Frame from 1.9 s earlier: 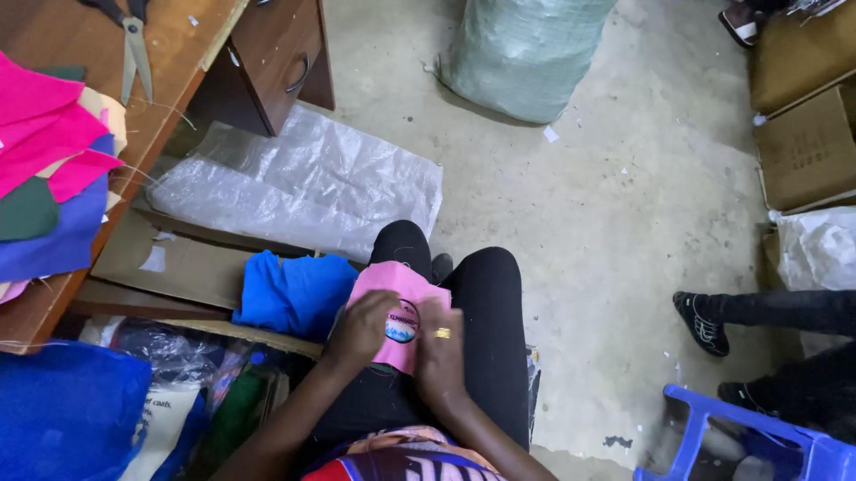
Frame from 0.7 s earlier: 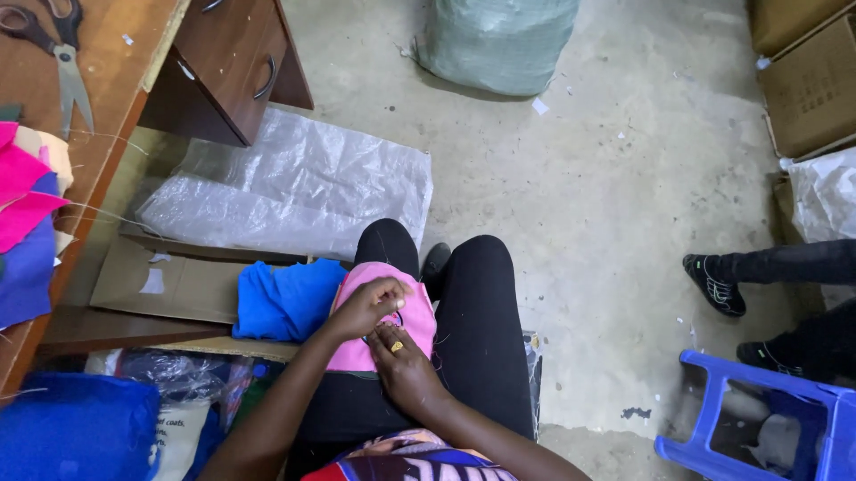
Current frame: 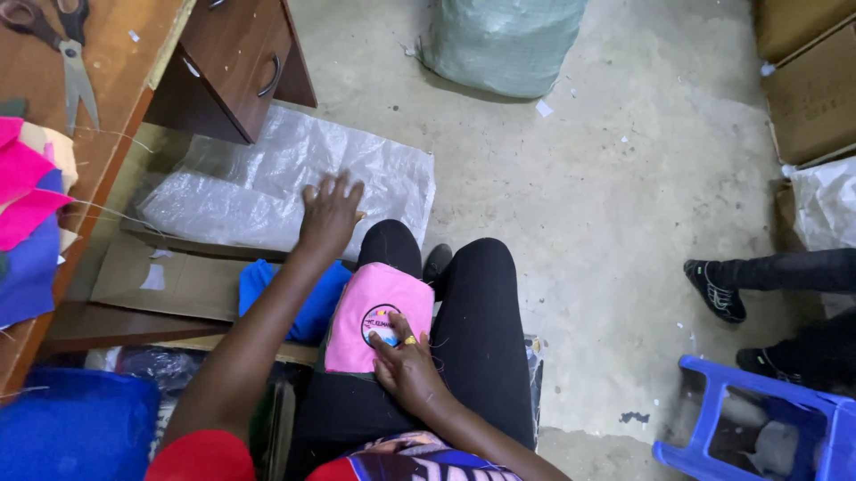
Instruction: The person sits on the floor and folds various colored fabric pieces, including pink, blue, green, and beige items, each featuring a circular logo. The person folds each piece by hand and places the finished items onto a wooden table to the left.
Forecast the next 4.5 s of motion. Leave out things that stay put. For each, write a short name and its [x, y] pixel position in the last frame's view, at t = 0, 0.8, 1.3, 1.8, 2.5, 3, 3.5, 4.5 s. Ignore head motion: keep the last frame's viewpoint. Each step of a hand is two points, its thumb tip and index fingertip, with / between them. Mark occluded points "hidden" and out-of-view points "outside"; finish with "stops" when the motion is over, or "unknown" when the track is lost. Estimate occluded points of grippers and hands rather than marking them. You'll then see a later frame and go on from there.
magenta fabric piece with round logo: [8, 132] [8, 132] [8, 132] outside [388, 329] [393, 318] [385, 314] hidden
magenta fabric piece with round logo: [19, 171] [19, 171] [19, 171] [19, 171] [19, 171] [19, 171] [19, 171] [393, 305]
left hand: [360, 213]/[357, 183] [333, 256]/[336, 241] [218, 275]/[215, 256] outside [383, 280]/[387, 275] [369, 288]/[358, 270] outside [348, 305]/[363, 302]
right hand: [379, 368]/[369, 337] [378, 367]/[371, 337] [386, 353]/[398, 307] [392, 335]/[404, 303] [460, 311]/[424, 317] [424, 315]/[427, 308] [420, 315]/[441, 295] [430, 323]/[443, 298]

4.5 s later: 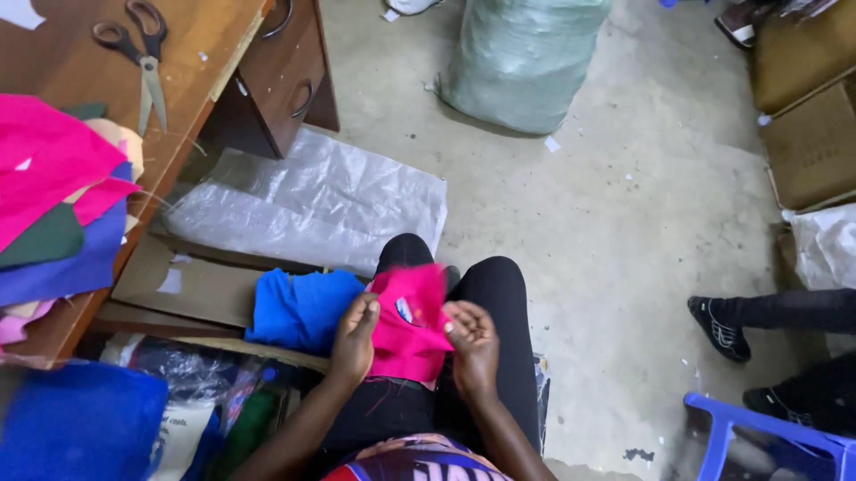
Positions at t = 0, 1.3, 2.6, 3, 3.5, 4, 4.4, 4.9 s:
magenta fabric piece with round logo: [408, 314] [413, 335] [386, 321] [386, 321] [386, 321] [386, 321] hidden hidden
magenta fabric piece with round logo: hidden hidden outside [183, 168] [416, 325] [428, 327] [412, 331] [402, 332]
left hand: [373, 306]/[386, 305] [380, 337]/[377, 333] outside [172, 245]/[171, 220] [423, 316]/[436, 303] [401, 328]/[405, 328] [388, 327]/[381, 305] [368, 326]/[355, 305]
right hand: [448, 328]/[461, 305] [453, 303]/[445, 294] [382, 330]/[379, 302] [412, 319]/[397, 303] [442, 356]/[430, 331] [425, 345]/[420, 323] [438, 335]/[439, 320] [450, 347]/[447, 324]

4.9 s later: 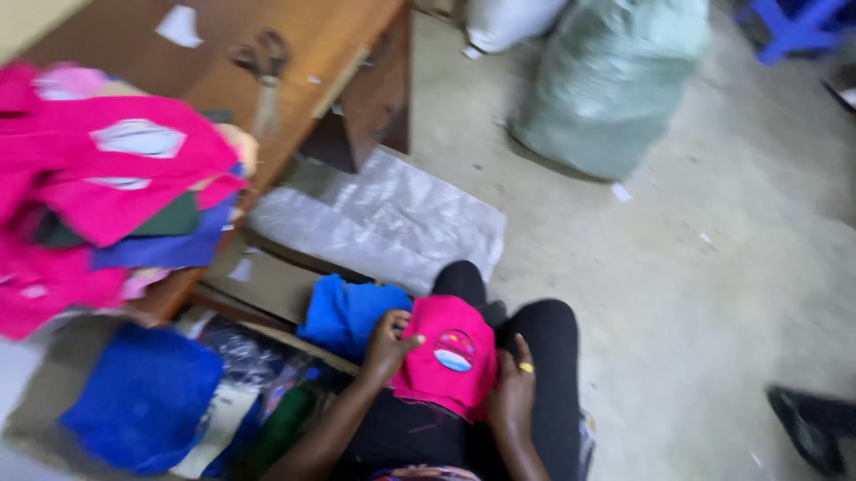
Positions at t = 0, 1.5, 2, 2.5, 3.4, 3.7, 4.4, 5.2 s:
magenta fabric piece with round logo: [449, 353] hidden hidden [434, 328] hidden hidden hidden hidden
magenta fabric piece with round logo: [139, 147] [415, 366] [465, 320] [485, 369] [450, 350] [446, 352] [445, 343] [445, 343]
magenta fabric piece with round logo: [118, 207] [118, 207] [118, 207] [118, 207] [118, 207] [118, 207] [118, 207] [73, 155]
left hand: [418, 341]/[409, 317] [432, 307]/[425, 326] [438, 324]/[445, 318] [441, 384]/[461, 357] [424, 329]/[409, 287] [422, 335]/[410, 297] [146, 213]/[115, 172] [157, 226]/[165, 219]
right hand: [497, 377]/[497, 354] [479, 373]/[463, 335] [529, 365]/[493, 351] [512, 353]/[503, 346] [485, 350]/[516, 311] [497, 355]/[510, 316] [450, 347]/[455, 328] [479, 336]/[480, 326]

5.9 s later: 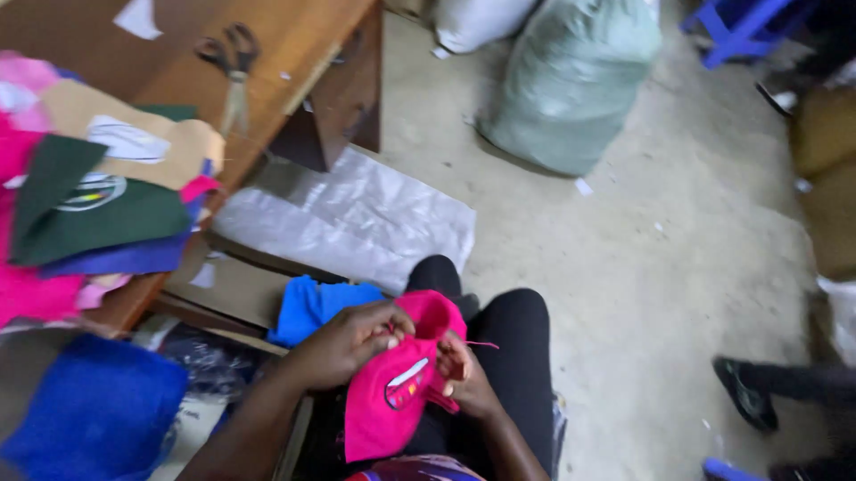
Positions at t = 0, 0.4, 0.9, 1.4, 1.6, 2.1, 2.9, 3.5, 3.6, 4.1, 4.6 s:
magenta fabric piece with round logo: [399, 385] [439, 353] [450, 355] [435, 354] [432, 354] [440, 334] [423, 341] hidden hidden hidden hidden
dark green fabric piece with round logo: [91, 207] [91, 207] [91, 207] [91, 207] [91, 207] [91, 207] [366, 363] [448, 341] [446, 342] [425, 338] [442, 330]
left hand: [388, 342]/[406, 335] [419, 304]/[422, 307] [421, 311]/[437, 302] [448, 308]/[458, 303] [451, 346]/[457, 336] [215, 227]/[198, 184] [367, 325]/[369, 324] [427, 321]/[411, 283] [423, 335]/[425, 302] [330, 255]/[333, 233] [438, 357]/[449, 326]
right hand: [446, 388]/[441, 335] [471, 349]/[474, 348] [532, 352]/[483, 340] [465, 358]/[459, 352] [463, 367]/[461, 357] [470, 344]/[488, 341] [411, 387]/[446, 314] [476, 353]/[470, 350] [474, 351]/[470, 345] [460, 351]/[460, 334] [425, 390]/[450, 330]

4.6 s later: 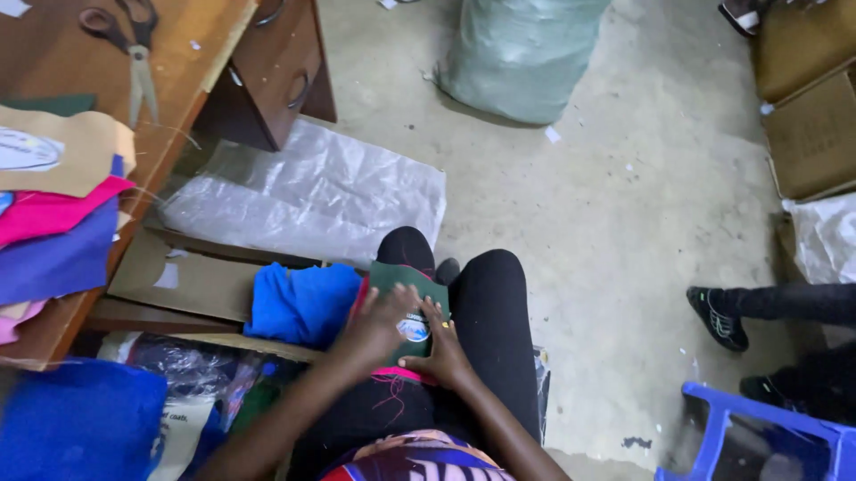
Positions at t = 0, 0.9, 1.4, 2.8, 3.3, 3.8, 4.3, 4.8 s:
dark green fabric piece with round logo: [405, 305] [406, 274] stops
beige fabric piece with round logo: [43, 151] [43, 151] outside [397, 326] [403, 321] [393, 321] stops
left hand: [408, 330]/[416, 298] [400, 354]/[411, 333] [60, 194]/[50, 167] [364, 338]/[355, 317] [410, 335]/[423, 310] [414, 340]/[409, 308] [343, 332]/[357, 325] [338, 355]/[359, 337]
right hand: [399, 364]/[419, 301] [397, 368]/[421, 304] [399, 356]/[424, 299] [430, 328]/[434, 301] [437, 334]/[442, 300] [377, 345]/[373, 312] [370, 351]/[373, 308] [370, 341]/[369, 332]

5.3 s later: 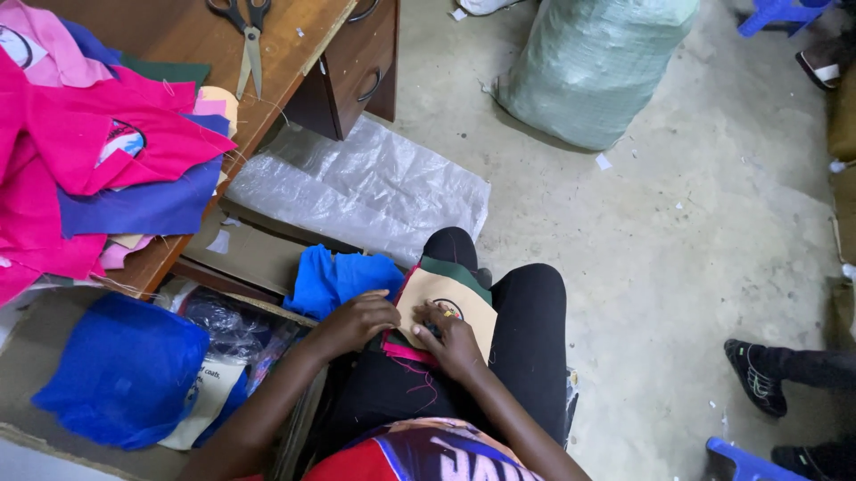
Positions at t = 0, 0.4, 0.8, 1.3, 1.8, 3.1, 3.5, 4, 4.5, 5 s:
beige fabric piece with round logo: [445, 314] [456, 309] [455, 307] [458, 302] stops
left hand: [395, 324]/[400, 324] [414, 321]/[415, 308] [402, 328]/[408, 322] [411, 341]/[415, 324] [388, 340]/[394, 336] [410, 336]/[417, 324] [388, 328]/[397, 319] [433, 296]/[435, 291] [399, 346]/[408, 329] [421, 308]/[426, 303]
right hand: [415, 329]/[417, 319] [431, 312]/[431, 323] [429, 314]/[432, 323] [445, 309]/[433, 319] [439, 306]/[432, 323] [441, 307]/[438, 326] [440, 308]/[436, 328] [428, 322]/[441, 334] [439, 313]/[444, 330] [442, 309]/[437, 329]

